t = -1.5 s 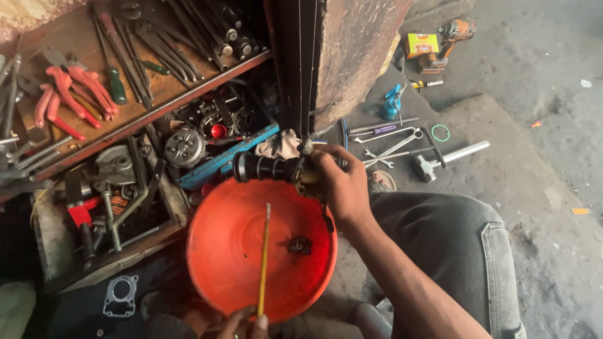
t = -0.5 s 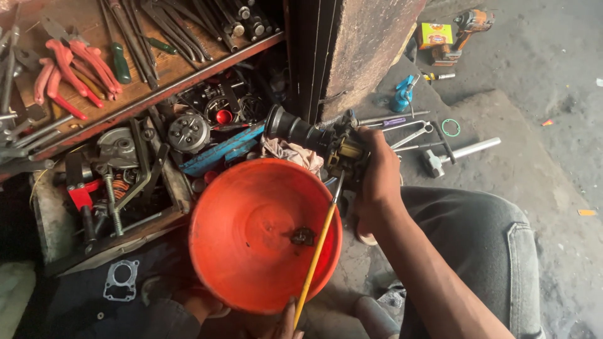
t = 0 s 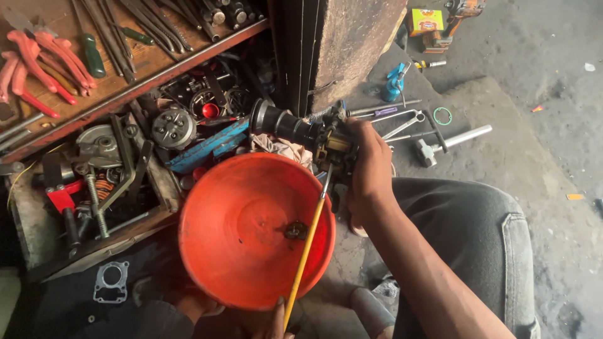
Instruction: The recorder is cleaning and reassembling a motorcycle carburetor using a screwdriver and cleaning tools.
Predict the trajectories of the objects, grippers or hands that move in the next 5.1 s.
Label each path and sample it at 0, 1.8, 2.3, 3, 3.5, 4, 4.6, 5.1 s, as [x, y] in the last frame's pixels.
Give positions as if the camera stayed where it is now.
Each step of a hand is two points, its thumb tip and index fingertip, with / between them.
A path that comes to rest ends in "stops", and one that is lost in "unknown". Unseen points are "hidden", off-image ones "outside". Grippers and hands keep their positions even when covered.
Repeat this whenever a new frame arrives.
carburetor with black rubber intake boot: [320, 137] [310, 141] [310, 142] [309, 140] [306, 144] [307, 146] [307, 151] [306, 152]
yellow-handled paintbrush: [307, 247] hidden hidden [309, 263] [305, 262] [308, 257] [312, 264] [306, 263]
right hand: [357, 122]/[339, 125] [339, 120]/[326, 128] [333, 123]/[323, 123] [329, 125]/[324, 124] [325, 126]/[321, 123] [327, 128]/[322, 125] [325, 133]/[322, 128] [323, 135]/[318, 130]

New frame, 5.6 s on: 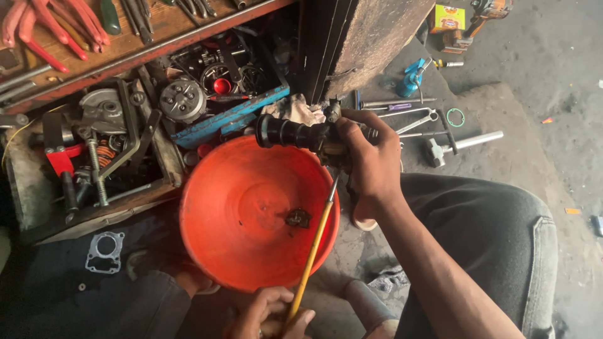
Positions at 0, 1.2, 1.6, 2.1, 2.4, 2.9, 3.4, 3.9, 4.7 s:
carburetor with black rubber intake boot: [323, 139] [284, 178] [282, 184] [291, 182] [308, 176] [324, 171] [313, 173] [287, 206] [297, 214]
yellow-handled paintbrush: [315, 247] [261, 167] [329, 193] [221, 179] [223, 178] [220, 207] [193, 193] [264, 155] [283, 154]
green-handled screwdriver: hidden hidden [230, 281] [257, 300] [270, 309] [262, 319] [252, 298] [252, 283] [255, 289]
left hand: [302, 310]/[287, 294] [289, 212]/[282, 208] [295, 219]/[291, 203] [290, 221]/[281, 213] [271, 225]/[270, 224] [247, 243]/[250, 240] [223, 239]/[214, 220] [277, 244]/[271, 242] [267, 248]/[264, 227]
right hand: [344, 122]/[340, 117] [312, 154]/[296, 161] [312, 166]/[295, 171] [318, 162]/[303, 166] [340, 157]/[317, 162] [356, 151]/[331, 158] [350, 153]/[320, 167] [326, 175]/[288, 187] [335, 191]/[309, 194]

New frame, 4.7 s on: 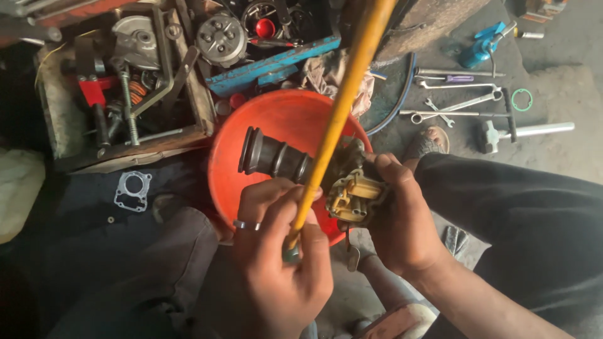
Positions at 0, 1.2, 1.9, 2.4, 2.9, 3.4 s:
carburetor with black rubber intake boot: [339, 182] [341, 140] [338, 142] [344, 141] [375, 131] [385, 140]
yellow-handled paintbrush: [341, 108] [174, 244] [157, 283] [153, 254] [106, 170] [300, 81]
green-handled screwdriver: [291, 253] [320, 168] [313, 177] [331, 179] [299, 233] [333, 218]
left hand: [308, 212]/[309, 188] [250, 216]/[291, 188] [254, 236]/[279, 206] [274, 193]/[248, 188] [267, 190]/[244, 189] [374, 180]/[359, 169]
right hand: [387, 162]/[355, 162] [378, 129]/[362, 115] [371, 134]/[358, 119] [376, 133]/[361, 120] [427, 116]/[384, 119] [443, 118]/[390, 117]

